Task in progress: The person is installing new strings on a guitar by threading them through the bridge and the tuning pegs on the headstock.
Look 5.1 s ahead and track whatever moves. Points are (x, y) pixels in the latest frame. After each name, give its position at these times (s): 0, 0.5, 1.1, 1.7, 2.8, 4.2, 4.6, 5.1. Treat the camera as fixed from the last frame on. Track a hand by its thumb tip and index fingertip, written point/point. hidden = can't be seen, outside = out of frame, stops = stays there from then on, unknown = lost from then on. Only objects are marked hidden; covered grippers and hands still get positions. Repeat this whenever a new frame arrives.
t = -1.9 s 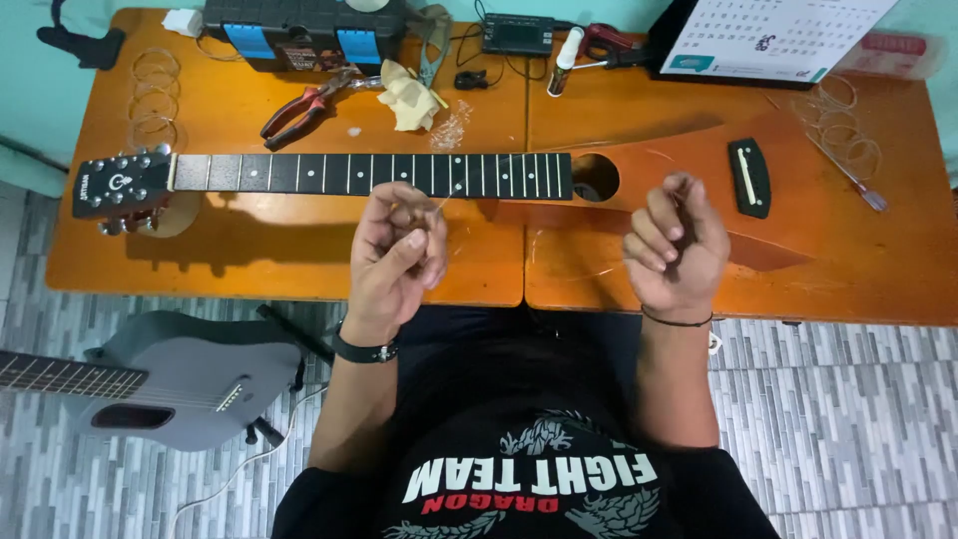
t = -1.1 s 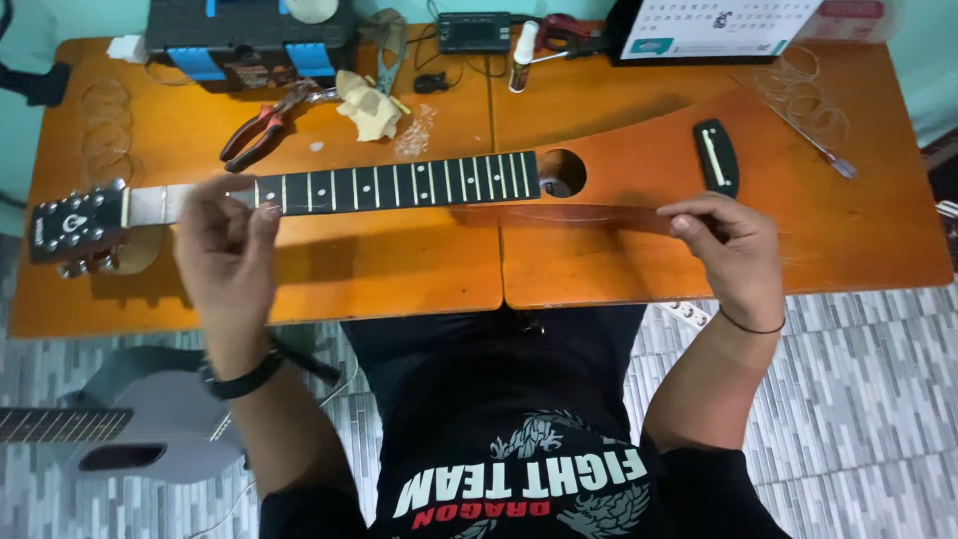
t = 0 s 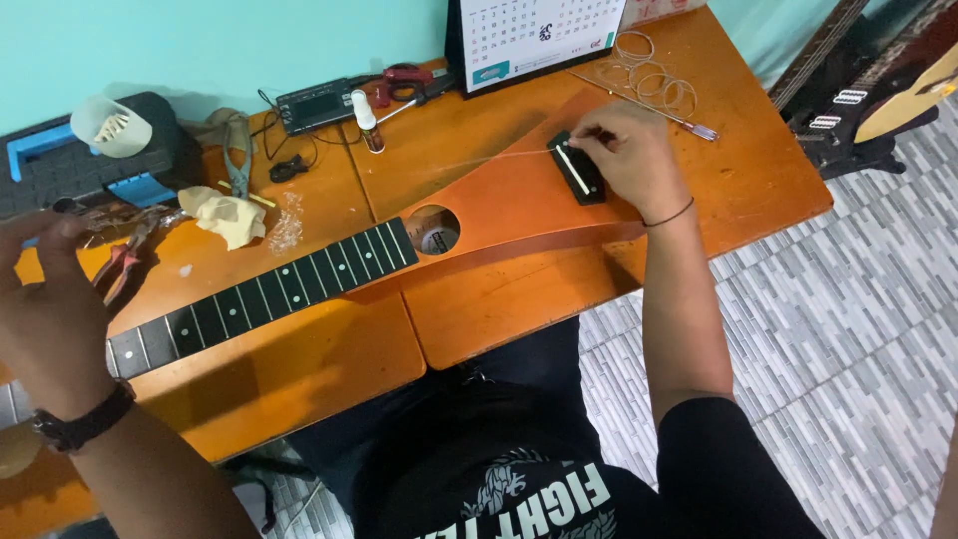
thin guitar string: (337, 187) (350, 188) (348, 192) (369, 208) (287, 213) (235, 240) (238, 239) (320, 210)
white bridge pin: hidden hidden hidden hidden hidden (69, 103) (277, 264) (449, 182)
left hand: (75, 225)/(82, 232) (108, 230)/(106, 243) (171, 227)/(164, 245) (205, 230)/(202, 241) (173, 271)/(162, 280) (94, 295)/(98, 289) (122, 276)/(124, 278) (255, 248)/(253, 244)
right hand: (577, 137)/(577, 143) (590, 145)/(573, 149) (568, 142)/(573, 155) (565, 143)/(565, 139) (389, 155)/(391, 147) (71, 101)/(96, 107) (284, 265)/(288, 258) (448, 186)/(451, 180)

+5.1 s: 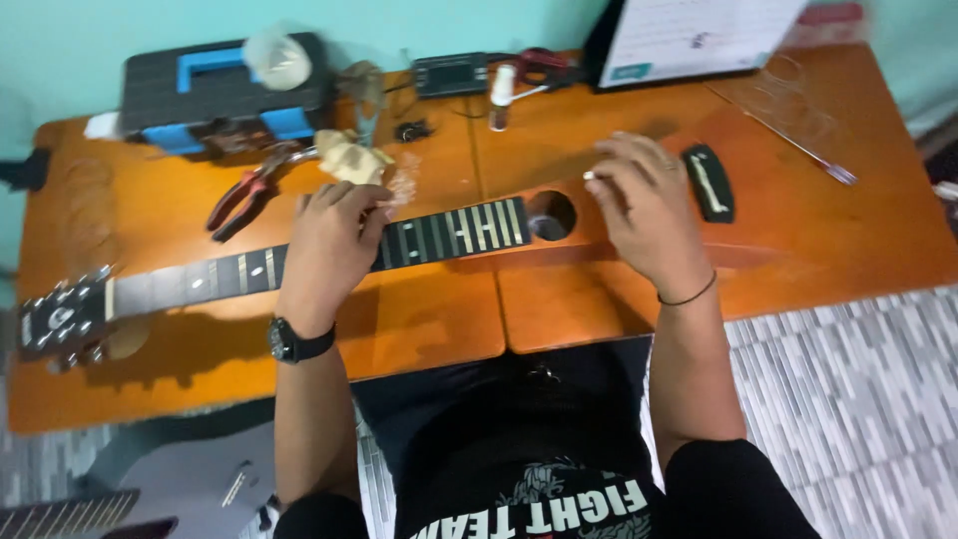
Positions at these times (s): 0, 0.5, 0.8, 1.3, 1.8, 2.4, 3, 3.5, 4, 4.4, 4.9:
thin guitar string: (457, 180) (611, 189) (666, 156) (670, 119) (669, 118) (668, 120) (672, 121) (666, 124) stops
white bridge pin: (590, 177) (765, 181) (776, 161) (741, 154) (736, 136) (775, 114) (777, 133) (745, 144) (730, 150) (720, 152) (714, 153)
left hand: (391, 203)/(388, 199) (605, 234)/(617, 217) (707, 179)/(726, 184) (675, 125)/(686, 147) (712, 130)/(710, 134) (708, 136)/(712, 131) (712, 134)/(701, 130) (707, 141)/(703, 135) stops
right hand: (588, 181)/(592, 175) (762, 186)/(761, 190) (778, 163)/(762, 161) (741, 160)/(738, 162) (713, 160)/(712, 153) (769, 138)/(750, 127) (773, 135)/(773, 125) (745, 148)/(748, 138) (738, 150)/(733, 143) (735, 152)/(725, 143) (726, 152)/(718, 145)

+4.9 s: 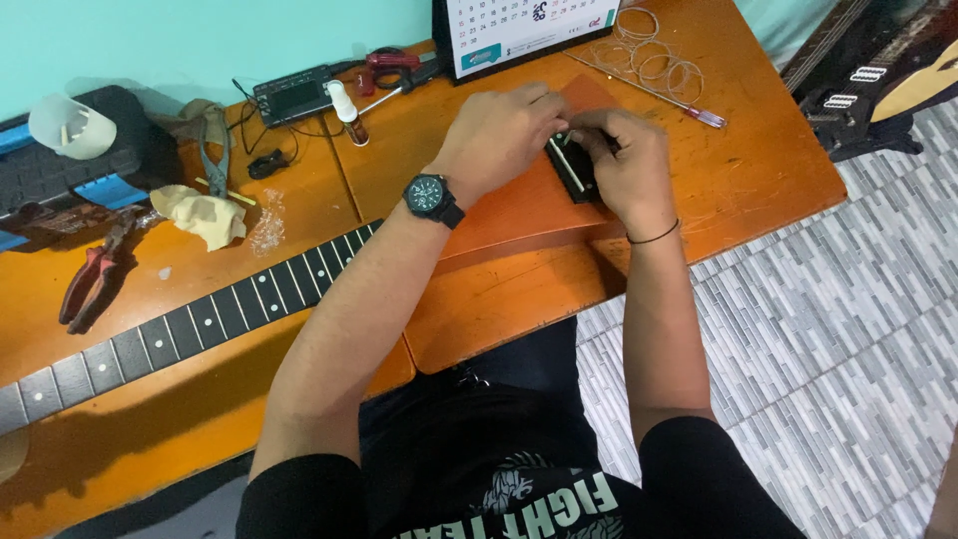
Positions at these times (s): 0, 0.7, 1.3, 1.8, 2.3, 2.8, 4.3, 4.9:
thin guitar string: (512, 114) (512, 110) (505, 122) (378, 162) (162, 230) (39, 266) outside outside
left hand: (560, 124)/(557, 115) (560, 116)/(552, 112) (509, 131)/(518, 126) (362, 172)/(359, 170) (96, 243)/(108, 244) outside outside outside
right hand: (579, 133)/(567, 128) (584, 138)/(564, 136) (609, 155)/(568, 144) (595, 150)/(561, 140) (205, 228)/(194, 220) (61, 249)/(66, 243) outside outside

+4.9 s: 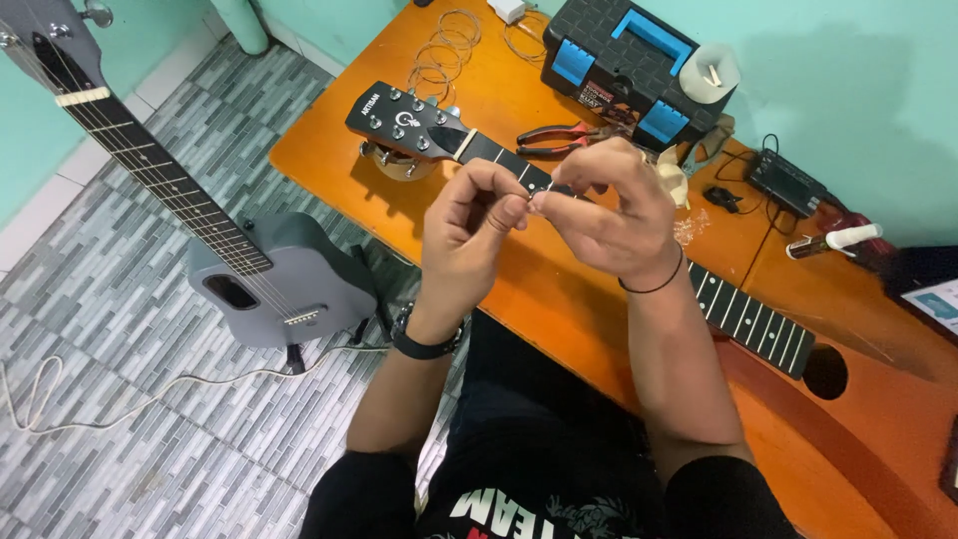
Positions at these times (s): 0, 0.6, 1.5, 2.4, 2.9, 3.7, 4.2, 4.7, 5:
thin guitar string: (704, 255) (730, 275) (725, 263) (704, 248) (704, 246) (701, 250) stops
left hand: (519, 194)/(524, 192) (539, 214)/(552, 231) (526, 178)/(534, 189) (523, 175)/(524, 170) (505, 166)/(514, 164) (488, 162)/(498, 161) stops
right hand: (544, 186)/(535, 202) (552, 250)/(565, 240) (547, 183)/(546, 200) (528, 164)/(526, 148) (539, 166)/(526, 163) (518, 170)/(506, 163) (531, 152)/(512, 155) (531, 149)/(521, 119) (530, 153)/(536, 111)

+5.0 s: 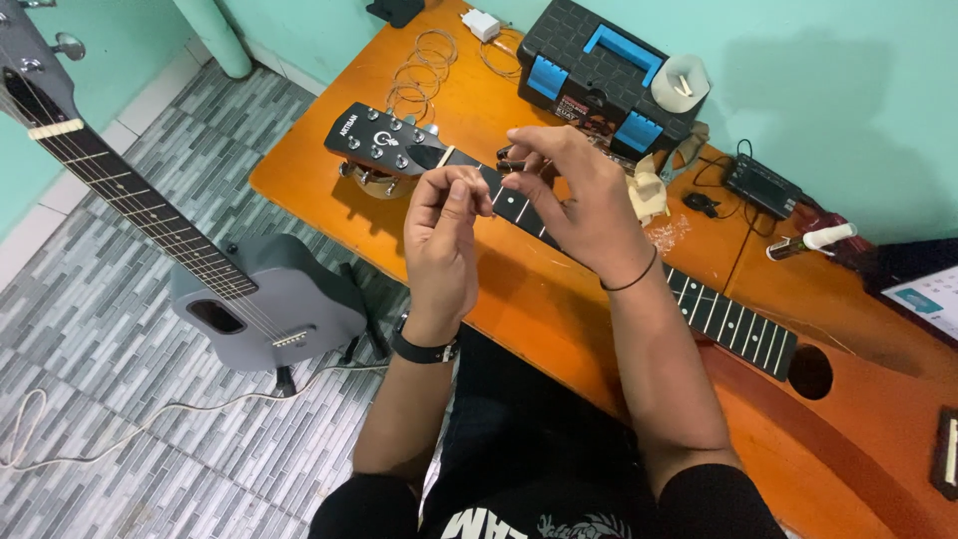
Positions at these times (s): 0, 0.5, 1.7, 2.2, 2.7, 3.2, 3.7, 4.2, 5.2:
thin guitar string: (674, 262) (680, 260) (676, 256) (679, 259) (689, 265) (705, 278) (694, 266) (695, 261) (704, 270)
left hand: (459, 180)/(475, 175) (464, 182)/(476, 179) (450, 173)/(459, 167) (468, 176)/(475, 170) (481, 177)/(494, 168) (506, 210)/(500, 192) (506, 216)/(481, 182) (534, 213)/(498, 210) (484, 174)/(495, 167)
right hand: (507, 172)/(510, 132) (519, 170)/(508, 173) (491, 189)/(508, 130) (487, 199)/(492, 187) (510, 182)/(514, 177) (526, 207)/(512, 183) (506, 183)/(515, 158) (551, 148)/(541, 129) (523, 175)/(523, 172)

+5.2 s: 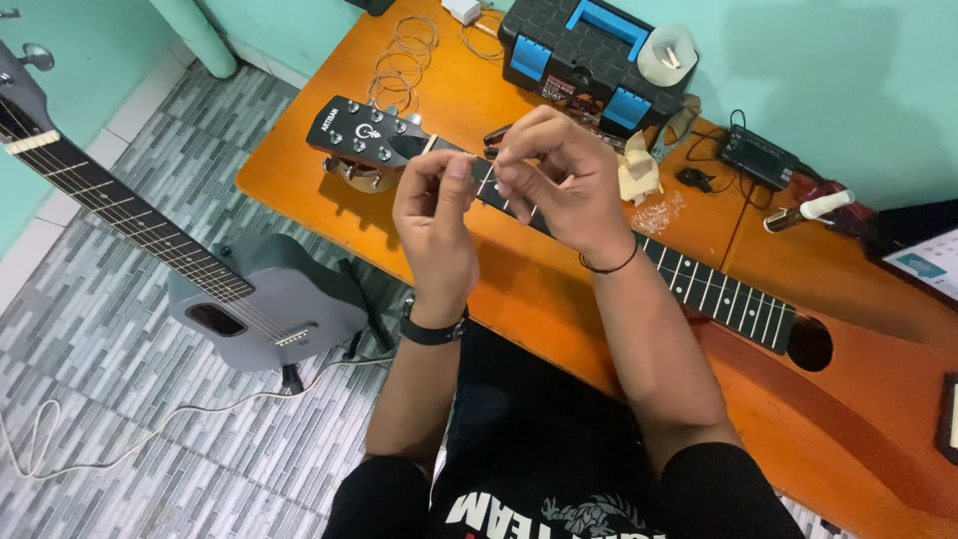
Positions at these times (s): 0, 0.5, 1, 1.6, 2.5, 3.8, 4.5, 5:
thin guitar string: (689, 247) (686, 259) (675, 275) (668, 291) (655, 289) (633, 299) (631, 299) (616, 284)
left hand: (459, 161)/(471, 154) (420, 155)/(431, 155) (454, 203)/(456, 193) (453, 222)/(453, 230) (426, 218)/(430, 209) (408, 187)/(416, 186) (396, 217)/(397, 203) (357, 179)/(366, 170)
right hand: (500, 160)/(499, 156) (520, 180)/(496, 162) (448, 205)/(443, 188) (458, 223)/(446, 215) (451, 207)/(425, 208) (419, 211)/(414, 212) (410, 220)/(400, 224) (413, 208)/(404, 206)

